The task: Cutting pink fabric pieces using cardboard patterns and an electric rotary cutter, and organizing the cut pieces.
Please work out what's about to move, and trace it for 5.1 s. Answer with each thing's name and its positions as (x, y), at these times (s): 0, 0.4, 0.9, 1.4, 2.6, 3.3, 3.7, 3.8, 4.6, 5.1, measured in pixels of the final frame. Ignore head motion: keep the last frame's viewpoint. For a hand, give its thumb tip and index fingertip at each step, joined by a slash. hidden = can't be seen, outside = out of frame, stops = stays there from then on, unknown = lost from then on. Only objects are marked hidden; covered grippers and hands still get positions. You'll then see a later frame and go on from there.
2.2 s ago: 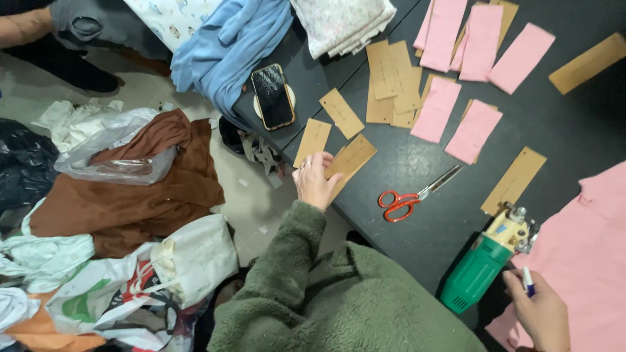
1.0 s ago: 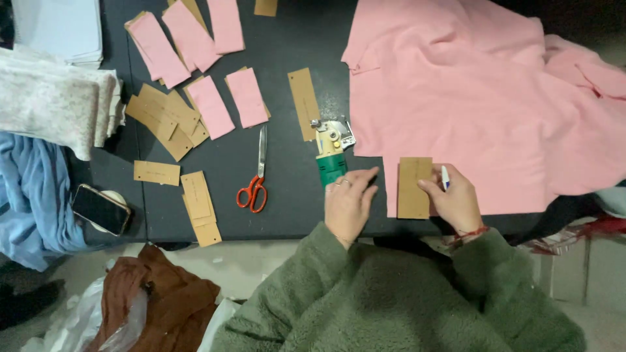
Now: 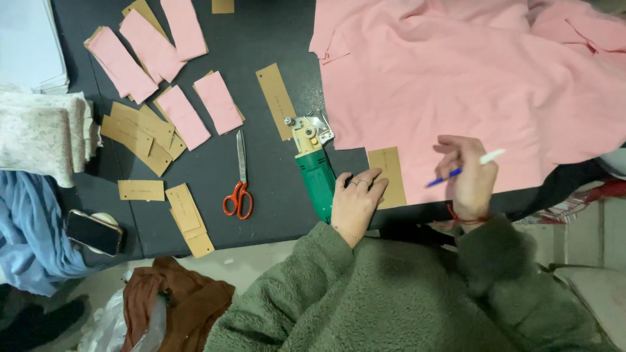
blue and white pen: (464, 169) (418, 157) (431, 158) (410, 200) (445, 178) stops
green electric rotary cutter: (315, 168) (315, 168) (315, 168) (315, 168) (315, 168) (422, 225) (451, 289) (444, 284) (439, 265) (427, 244)
short cardboard pattern: (387, 177) (387, 186) (384, 190) (383, 187) (208, 95) (244, 118) stops
left hand: (381, 194)/(385, 181) (380, 195)/(389, 180) (380, 198)/(390, 181) (391, 207)/(388, 186) (188, 117)/(184, 98) (315, 204)/(323, 202) (375, 236)/(386, 221) (374, 238)/(386, 223) (366, 242)/(379, 230) (362, 243)/(373, 234)
right hand: (454, 142)/(443, 138) (399, 156)/(396, 152) (406, 157)/(406, 155) (400, 192)/(402, 175) (319, 219)/(340, 175) (401, 253)/(415, 210) (430, 305)/(444, 278) (421, 301)/(436, 278) (419, 280)/(425, 273) (407, 256)/(411, 248)

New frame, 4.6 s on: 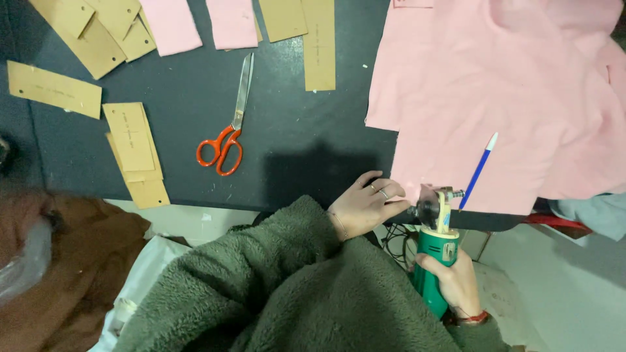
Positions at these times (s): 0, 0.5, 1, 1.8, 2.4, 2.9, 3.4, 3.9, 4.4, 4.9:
blue and white pen: (478, 172) (478, 172) (478, 172) (478, 172) (478, 172) (478, 172) (478, 172) (478, 172) (500, 159) (499, 146)
green electric rotary cutter: (437, 246) (440, 226) (443, 203) (479, 155) (458, 149) (449, 170) (441, 190) (416, 201) (423, 194) (423, 194)
large pink fabric: (494, 98) (494, 98) (494, 98) (494, 98) (494, 98) (494, 98) (494, 98) (494, 98) (527, 78) (540, 80)
small pink fabric rectangle: hidden hidden hidden (400, 165) (399, 168) (370, 168) outside outside stops
left hand: (386, 212)/(407, 203) (385, 212)/(401, 206) (385, 210)/(391, 207) (375, 201)/(389, 196) (376, 201)/(392, 196) (356, 173)/(377, 172) outside (352, 87)/(366, 86) (410, 105)/(392, 72) (420, 115)/(395, 104)
right hand: (422, 258)/(424, 251) (425, 235)/(426, 227) (428, 209)/(428, 208) (485, 185)/(465, 155) (459, 178)/(439, 149) (444, 201)/(431, 156) (422, 206)/(445, 182) (399, 216)/(437, 189) (472, 172)/(489, 167) (495, 160)/(510, 152)

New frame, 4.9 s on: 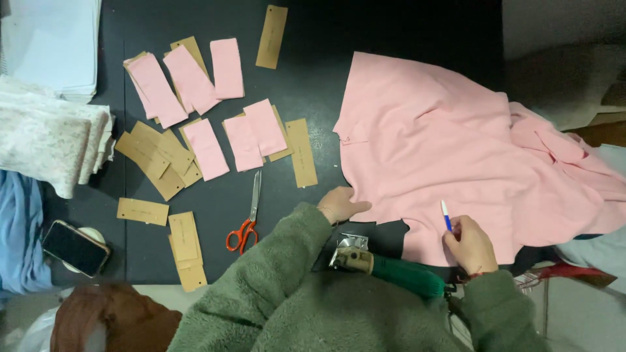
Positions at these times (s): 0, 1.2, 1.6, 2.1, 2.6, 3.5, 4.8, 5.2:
blue and white pen: (447, 219) hidden (523, 241) (421, 240) (399, 238) (367, 215) (358, 217) (356, 218)
large pink fabric: (458, 164) (481, 155) (469, 156) (454, 163) stops
long narrow cardboard pattern: (301, 154) (301, 154) (248, 170) (310, 194) stops
left hand: (368, 206)/(351, 200) (406, 190)/(406, 188) (400, 189)/(398, 178) (368, 213)/(373, 209) (351, 240)/(361, 238) (201, 235)/(192, 235) (280, 223)/(266, 215) (173, 205)/(132, 208)
right hand: (448, 231)/(460, 222) outside/(625, 275) (516, 247)/(515, 229) (427, 247)/(428, 233) (410, 240)/(411, 235) (373, 213)/(375, 214) (362, 215)/(362, 213) (359, 217)/(362, 216)

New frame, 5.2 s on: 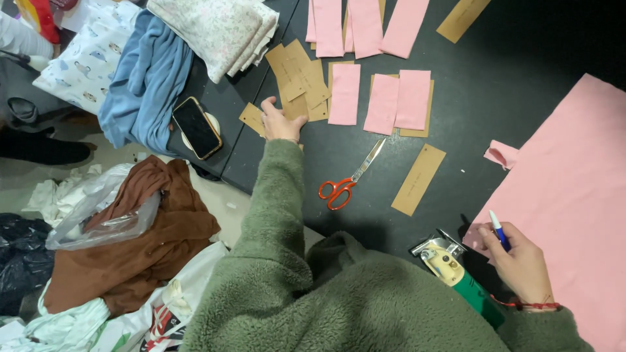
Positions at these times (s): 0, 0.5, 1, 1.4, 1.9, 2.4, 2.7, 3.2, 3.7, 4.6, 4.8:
blue and white pen: (499, 231) (503, 232) (501, 230) (535, 236) (555, 261) (542, 256) (545, 257) (546, 254) (619, 272) (561, 255) (542, 294)
wide cardboard pattern: (293, 100) (291, 94) (401, 143) (500, 199) (518, 234) (512, 232) (514, 235) (513, 233) (508, 232) stops
slim cardboard pattern: (286, 72) (282, 66) (301, 58) stops
left hand: (304, 117)/(271, 100) (299, 116)/(276, 104) (395, 182)/(395, 177) (465, 223)/(462, 217) (464, 245)/(463, 245) (491, 227)/(513, 231) (494, 226)/(510, 228) (498, 240)/(511, 239) (502, 237)/(528, 224) (496, 237)/(523, 222) (500, 237)/(522, 219)
right hand: (484, 232)/(481, 231) (488, 232)/(486, 232) (485, 228)/(478, 229) (503, 232)/(500, 228) (524, 258)/(524, 258) (511, 255)/(515, 255) (512, 258)/(520, 253) (510, 254)/(521, 252) (590, 261)/(592, 257) (538, 254)/(550, 242) (518, 289)/(526, 277)

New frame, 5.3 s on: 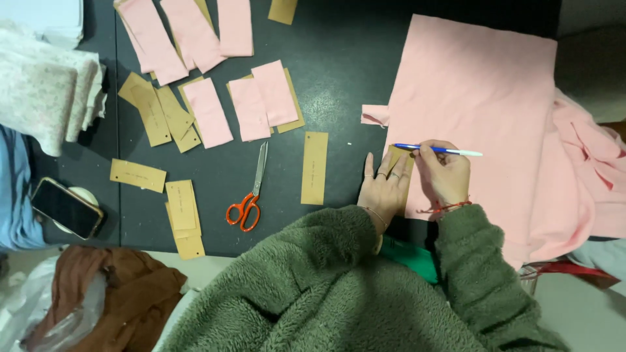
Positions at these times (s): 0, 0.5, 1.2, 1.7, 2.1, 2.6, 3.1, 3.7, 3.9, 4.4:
blue and white pen: (437, 150) (435, 158) (404, 140) (472, 176) (467, 210) stops
green electric rotary cutter: (403, 254) (403, 254) (403, 254) (403, 254) (403, 254) (380, 245) (450, 259) (445, 254) (445, 256) (436, 289)
wide cardboard pattern: (397, 178) (393, 177) (392, 181) (393, 186) (375, 183) (267, 191) (264, 183) (239, 191) (223, 184) (217, 129)
left hand: (402, 188)/(406, 165) (412, 205)/(404, 177) (409, 214)/(406, 185) (389, 161)/(393, 141) (371, 165)/(368, 157) (249, 172)/(244, 160) (249, 161)/(244, 147) (226, 165)/(225, 148) (211, 154)/(208, 143) (270, 145)/(273, 138)
right hand: (424, 147)/(423, 144) (426, 156)/(423, 148) (401, 149)/(395, 149) (463, 190)/(482, 196) (412, 238)/(422, 219) (382, 262)/(389, 228) (456, 270)/(445, 242) (440, 264)/(435, 240) (439, 264)/(435, 242) (428, 294)/(430, 274)

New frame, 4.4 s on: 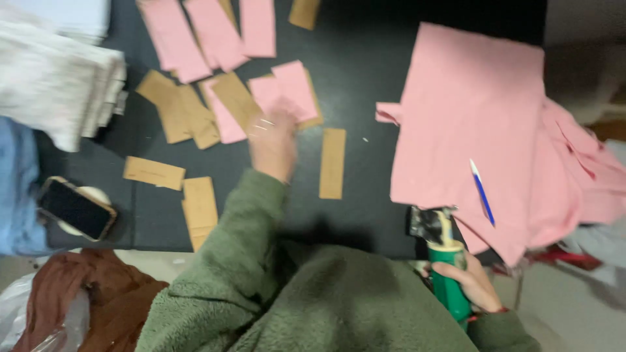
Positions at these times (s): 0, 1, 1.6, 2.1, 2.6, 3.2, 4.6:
green electric rotary cutter: (446, 262) (441, 251) (439, 227) (439, 202) (441, 182) (479, 152) (450, 139)
left hand: (290, 125)/(293, 118) (399, 210)/(412, 200) (396, 211)/(405, 203) (396, 211)/(404, 203) (397, 206)/(402, 202) (396, 196)/(404, 192) (393, 198)/(403, 190)
right hand: (440, 267)/(437, 251) (430, 246)/(435, 238) (430, 222)/(433, 216) (431, 195)/(429, 192) (432, 176)/(430, 176) (478, 174)/(471, 160) (455, 161)/(440, 137)

